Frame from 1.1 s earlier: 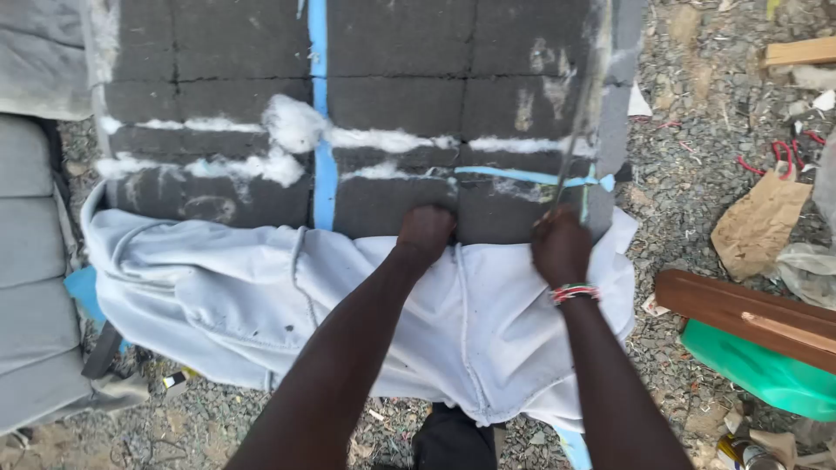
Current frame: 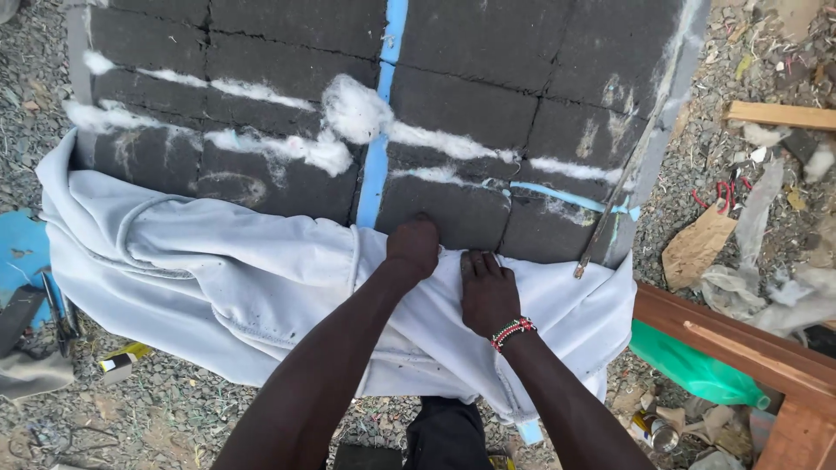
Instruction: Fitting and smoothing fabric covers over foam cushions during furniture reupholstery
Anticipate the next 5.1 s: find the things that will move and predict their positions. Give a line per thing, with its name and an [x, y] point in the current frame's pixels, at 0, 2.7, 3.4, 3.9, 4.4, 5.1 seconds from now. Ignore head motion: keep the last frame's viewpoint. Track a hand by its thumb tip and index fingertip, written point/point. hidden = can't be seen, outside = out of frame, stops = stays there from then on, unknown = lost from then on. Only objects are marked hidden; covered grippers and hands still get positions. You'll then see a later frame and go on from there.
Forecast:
white fabric cushion cover: [333, 307] [284, 245] [311, 245] [322, 207] [313, 203] [258, 220]
long thin metal blade: [636, 150] [636, 150] [636, 150] outside hidden hidden
left hand: [430, 246]/[427, 246] [258, 194]/[243, 116] [290, 258]/[261, 162] [286, 261]/[253, 163] [295, 256]/[255, 159] [163, 153]/[160, 120]
right hand: [469, 296]/[465, 263] [424, 121]/[402, 94] [620, 260]/[631, 222] outside outside [313, 213]/[345, 178]

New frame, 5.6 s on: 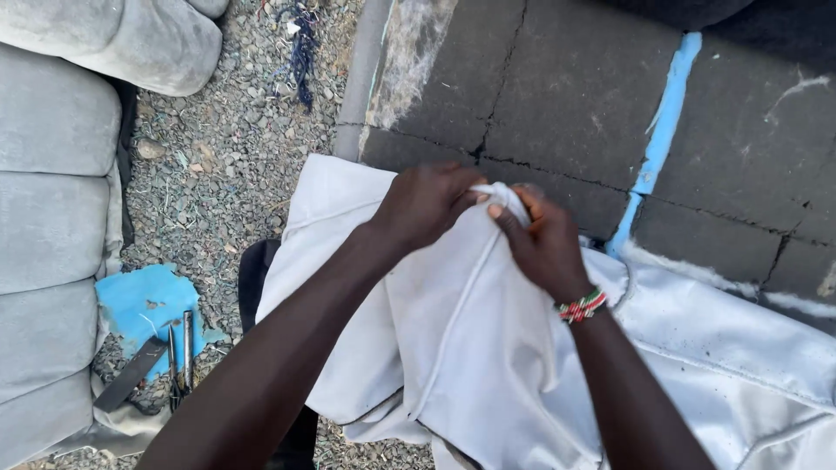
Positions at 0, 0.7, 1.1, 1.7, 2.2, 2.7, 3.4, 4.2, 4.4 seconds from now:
white fabric cushion cover: [536, 339] [481, 305] [468, 270] [478, 270] [484, 279] [470, 254] [389, 216] stops
left hand: [480, 196]/[483, 182] [325, 172]/[317, 182] [337, 126]/[341, 130] [400, 142]/[396, 125] [402, 131]/[396, 122] [387, 117]/[374, 109] outside/[501, 15] outside outside
right hand: [488, 203]/[498, 195] [490, 157]/[505, 174] [481, 159]/[502, 170] [484, 164]/[492, 172] [440, 181]/[430, 153] [412, 187]/[428, 175] [597, 41]/[651, 21] [595, 54]/[643, 42] [598, 51]/[648, 35]

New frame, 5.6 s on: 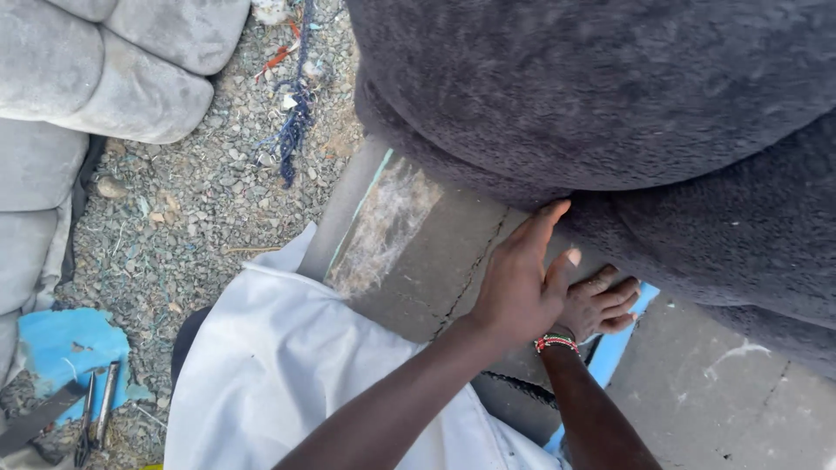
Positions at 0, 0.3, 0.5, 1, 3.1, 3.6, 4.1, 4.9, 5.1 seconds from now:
left hand: [570, 254]/[568, 202] [608, 268]/[569, 181] [596, 260]/[556, 182] [504, 236]/[517, 169] [576, 242]/[639, 246] [793, 414]/[819, 400] [783, 376]/[821, 350] [326, 350]/[315, 323] [293, 297]/[290, 275]

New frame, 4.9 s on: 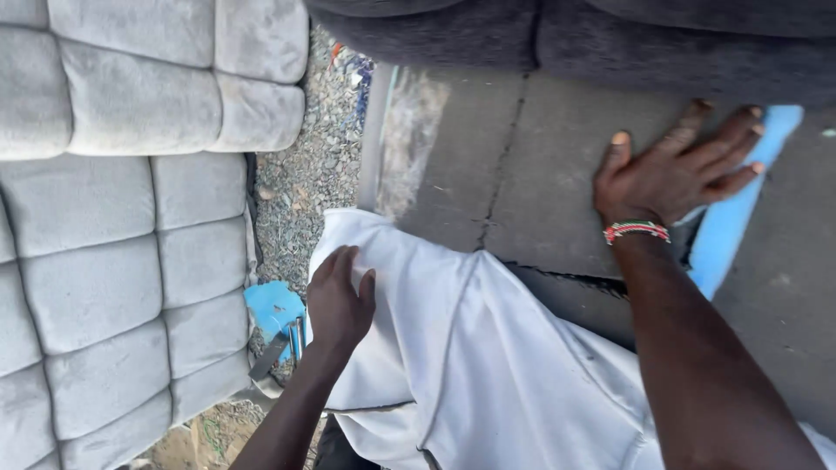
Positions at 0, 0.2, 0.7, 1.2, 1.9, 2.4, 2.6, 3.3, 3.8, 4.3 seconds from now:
white fabric cushion cover: [503, 366] [503, 366] [407, 332] [435, 322] [466, 343] [544, 455] [563, 454] [587, 453] [564, 426] [579, 465]
left hand: [366, 270]/[355, 248] [340, 231]/[337, 214] [345, 230]/[343, 228] [374, 215]/[371, 208] [423, 235]/[418, 210] [508, 288]/[506, 274] [512, 283]/[507, 269] [507, 276]/[503, 267] [526, 272]/[524, 256] [632, 293]/[620, 295]
right hand: [622, 129]/[702, 101] [613, 133]/[699, 106] [617, 132]/[694, 113] [607, 134]/[694, 121] [640, 143]/[721, 106] [649, 302]/[646, 288] [630, 446]/[640, 404] [663, 322]/[676, 304] [675, 287]/[693, 288] [675, 309]/[675, 300]

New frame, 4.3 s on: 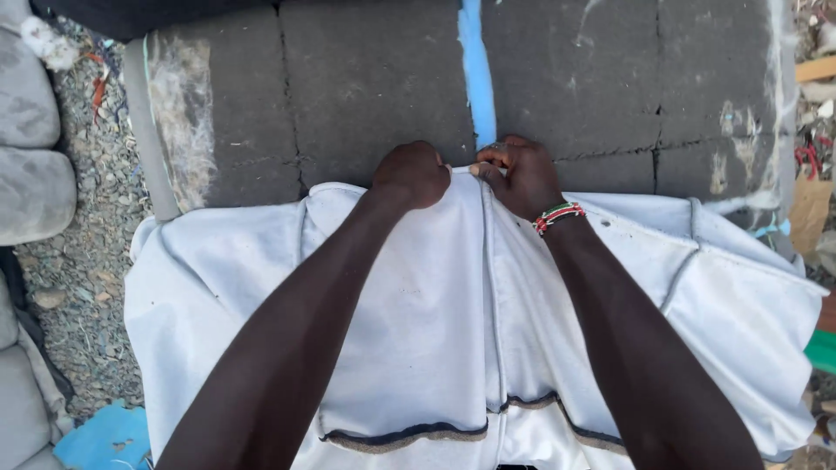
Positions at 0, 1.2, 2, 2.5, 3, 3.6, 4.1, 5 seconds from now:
white fabric cushion cover: [464, 320] [505, 297] [497, 281] [499, 276] [505, 259] [512, 263] [494, 270] [457, 276]
right hand: [479, 164]/[477, 158] [699, 199]/[703, 197] [689, 164]/[690, 155] [667, 153]/[665, 148] [636, 141]/[635, 147] [599, 181]/[612, 145] [576, 182]/[581, 170] [572, 187]/[567, 179]

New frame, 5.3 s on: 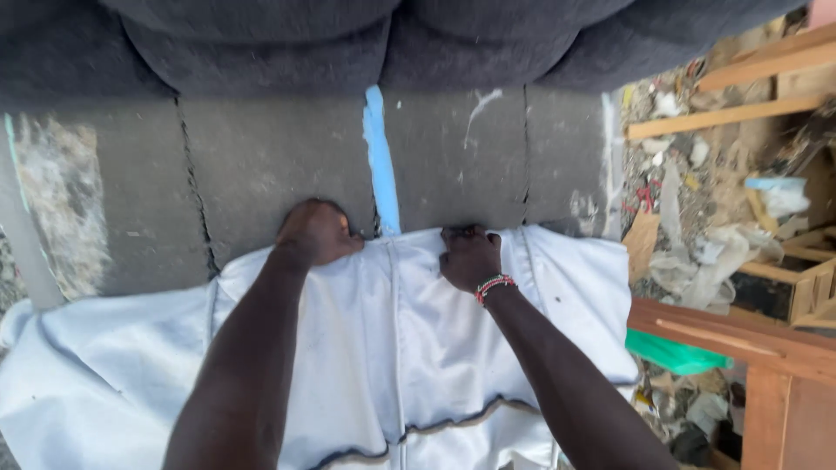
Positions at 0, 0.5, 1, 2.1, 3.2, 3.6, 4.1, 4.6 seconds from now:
white fabric cushion cover: [366, 352] [359, 354] [361, 355] [362, 360] [386, 346] [397, 344] [392, 358] [393, 347]
left hand: [361, 245]/[342, 245] [365, 241]/[348, 244] [370, 239]/[353, 240] [361, 224]/[350, 226] [377, 302]/[349, 262] [386, 300]/[349, 255] [384, 314]/[365, 251] [318, 299]/[303, 266]
right hand: [445, 257]/[446, 237] [410, 267]/[417, 252] [378, 264]/[386, 247] [379, 267]/[374, 233] [413, 180]/[452, 147] stops

